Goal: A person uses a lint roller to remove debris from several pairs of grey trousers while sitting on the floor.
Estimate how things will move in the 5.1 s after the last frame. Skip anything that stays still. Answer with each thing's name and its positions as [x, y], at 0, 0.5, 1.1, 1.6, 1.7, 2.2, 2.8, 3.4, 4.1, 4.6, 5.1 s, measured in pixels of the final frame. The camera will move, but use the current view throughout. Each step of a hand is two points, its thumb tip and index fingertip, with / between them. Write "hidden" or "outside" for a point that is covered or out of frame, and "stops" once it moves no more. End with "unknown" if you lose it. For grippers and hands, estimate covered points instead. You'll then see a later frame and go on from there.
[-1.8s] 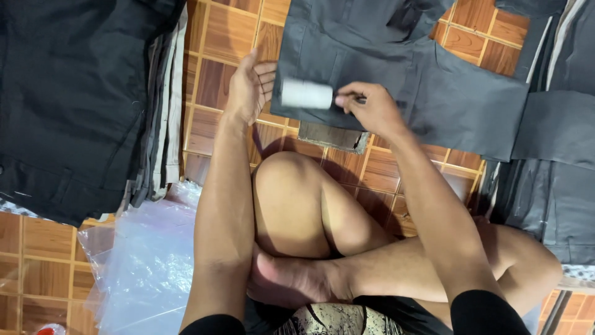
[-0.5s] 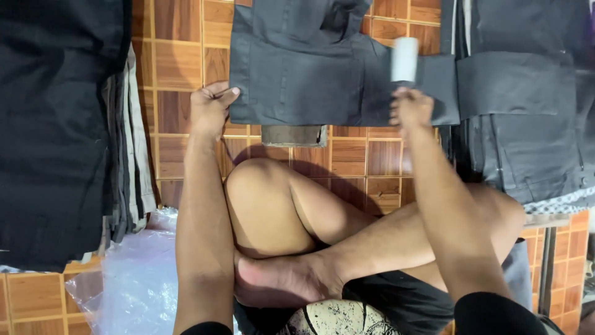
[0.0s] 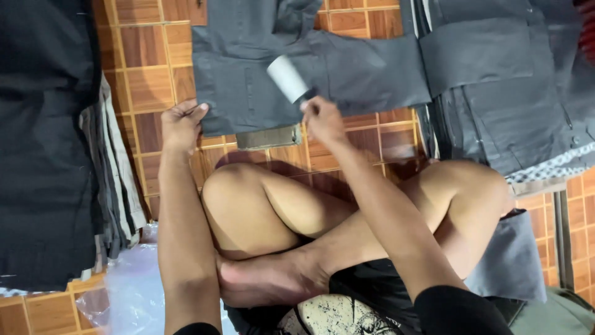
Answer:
white lint roller with dark handle: [294, 87] [383, 55] [337, 62] [341, 58] [354, 44] [382, 32] [367, 73] [386, 72] outside outside [452, 12]
grey trousers with brown leather patch: [302, 51] [247, 83] [253, 85] [265, 73] [265, 73] [265, 73] [267, 109] [261, 104] [251, 108] stops
left hand: [206, 109]/[202, 103] [150, 132]/[138, 138] [274, 65]/[264, 62] [245, 21]/[253, 33] [286, 51]/[289, 64] [337, 92]/[337, 86] [271, 103]/[241, 102] [313, 52]/[298, 40] [301, 65]/[276, 43] [303, 68]/[277, 41] [303, 74]/[277, 44]
right hand: [312, 105]/[309, 106] [386, 89]/[382, 92] [349, 81]/[342, 87] [353, 78]/[348, 83] [361, 69]/[356, 73] [378, 62]/[373, 65] [369, 92]/[362, 97] [382, 96]/[381, 98] [393, 14]/[395, 19] outside/[400, 5] [430, 28]/[426, 41]

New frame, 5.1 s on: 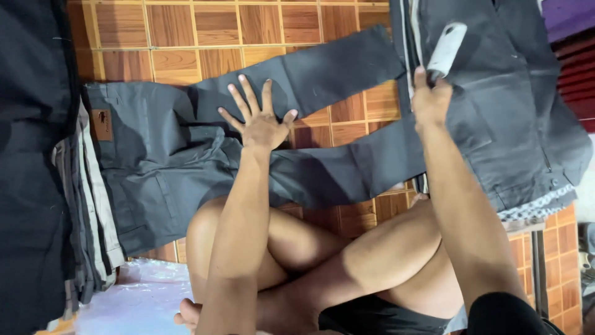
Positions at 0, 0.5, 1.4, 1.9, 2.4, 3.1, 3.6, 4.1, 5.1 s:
white lint roller with dark handle: [443, 58] [290, 114] [384, 59] [307, 76] [293, 111] [288, 112] [340, 65] [395, 53] [310, 106]
left hand: [294, 111]/[267, 81] [284, 121]/[250, 89] [283, 123]/[251, 87] [283, 126]/[250, 87] [284, 124]/[250, 86] [286, 123]/[252, 86] [287, 122]/[251, 85] [283, 122]/[249, 85] [283, 126]/[251, 87]
right hand: [422, 71]/[418, 82] [315, 127]/[312, 129] [376, 85]/[373, 88] [325, 91]/[320, 101] [317, 125]/[314, 130] [310, 123]/[309, 134] [351, 97]/[350, 94] [390, 78]/[382, 82] [328, 125]/[325, 132]

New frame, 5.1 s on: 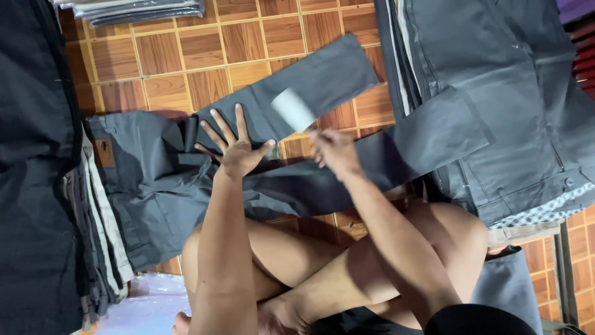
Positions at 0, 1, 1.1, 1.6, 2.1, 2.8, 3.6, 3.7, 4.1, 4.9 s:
white lint roller with dark handle: [298, 116] [347, 71] [284, 90] [401, 56] [307, 72] [392, 39] [246, 144] [254, 140] [381, 79] [369, 63]
grey trousers with brown leather patch: [221, 169] [221, 169] [221, 169] [221, 169] [221, 169] [250, 165] [251, 155] stops
left hand: [272, 138]/[237, 104] [273, 138]/[238, 105] [273, 138]/[237, 105] [271, 137]/[236, 104] [275, 138]/[238, 105] [282, 132]/[248, 96] [241, 158]/[200, 110] [242, 160]/[198, 109] [247, 162]/[201, 110] [248, 160]/[202, 110]
right hand: [318, 133]/[316, 140] [356, 106]/[351, 105] [305, 115]/[303, 113] [393, 80]/[385, 88] [323, 97]/[319, 105] [378, 74]/[383, 68] [271, 151]/[270, 156] [276, 151]/[277, 154] [380, 100]/[375, 102] [363, 91]/[357, 92]

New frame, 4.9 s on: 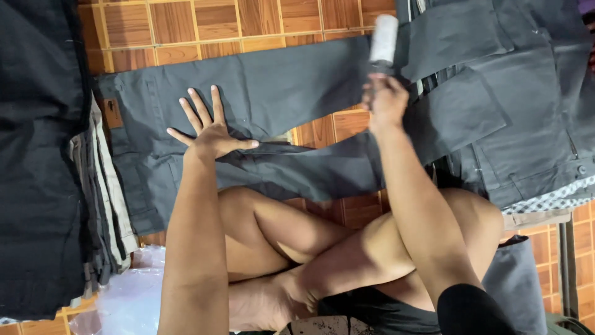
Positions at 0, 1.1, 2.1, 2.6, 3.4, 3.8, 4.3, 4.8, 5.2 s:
white lint roller with dark handle: [383, 48] [390, 33] [386, 70] [315, 85] [352, 41] [268, 71] [379, 30] [274, 87] [263, 26]
left hand: [255, 142]/[211, 88] [257, 138]/[205, 90] [246, 128]/[193, 98] [250, 130]/[195, 98] [250, 129]/[195, 96] [251, 128]/[196, 94] [246, 129]/[191, 93] [224, 123]/[151, 124] [228, 124]/[160, 115]
right hand: [375, 77]/[369, 78] [391, 60]/[385, 63] [384, 91]/[382, 94] [324, 108]/[325, 119] [356, 66]/[353, 74] [288, 89]/[291, 94] [385, 52]/[380, 61] [301, 86]/[299, 84] [282, 39]/[288, 38]

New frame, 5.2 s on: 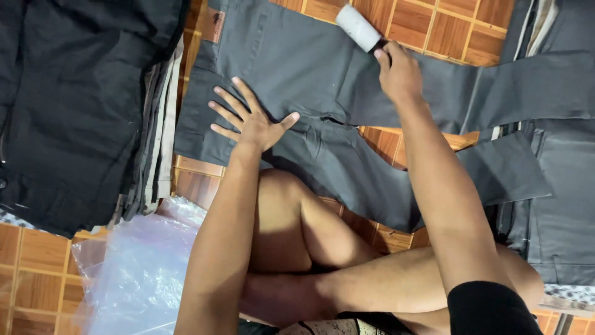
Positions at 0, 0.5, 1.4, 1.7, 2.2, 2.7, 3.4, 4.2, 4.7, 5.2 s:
white lint roller with dark handle: [365, 35] [437, 103] [411, 93] [422, 85] [410, 70] [349, 117] [320, 77] [343, 23] [318, 67] [315, 110]
grey trousers with brown leather patch: [321, 118] [387, 154] [383, 162] stops
left hand: [297, 114]/[236, 81] [376, 191]/[377, 150] [365, 190]/[367, 155] [380, 200]/[368, 161] [364, 181]/[360, 148] [372, 184]/[364, 151] [325, 144]/[306, 112] [330, 139]/[310, 111] [326, 133]/[311, 109] [346, 163]/[335, 140]
right hand: [378, 55]/[382, 56] [445, 124]/[439, 129] [421, 118]/[420, 118] [429, 107]/[426, 115] [422, 98]/[419, 98] [373, 125]/[372, 121] [342, 84]/[344, 79] [358, 51]/[361, 54] [340, 83]/[342, 83] [339, 117]/[341, 111]

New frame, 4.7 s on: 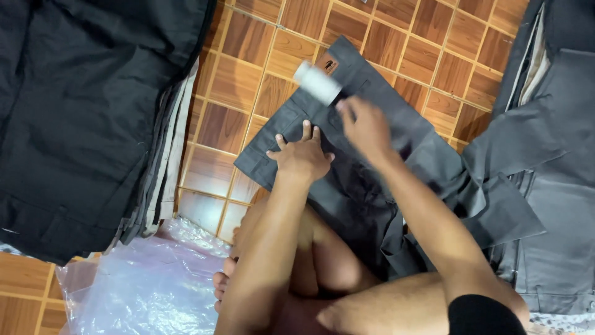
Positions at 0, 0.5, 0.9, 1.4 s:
white lint roller with dark handle: [325, 88] [318, 130] [445, 46] [539, 70]
left hand: [329, 156]/[314, 129] [345, 187]/[334, 162] [355, 186]/[338, 163] [324, 153]/[300, 148]
right hand: [345, 108]/[347, 108] [341, 141]/[343, 134] [440, 79]/[443, 72] [564, 58]/[566, 56]

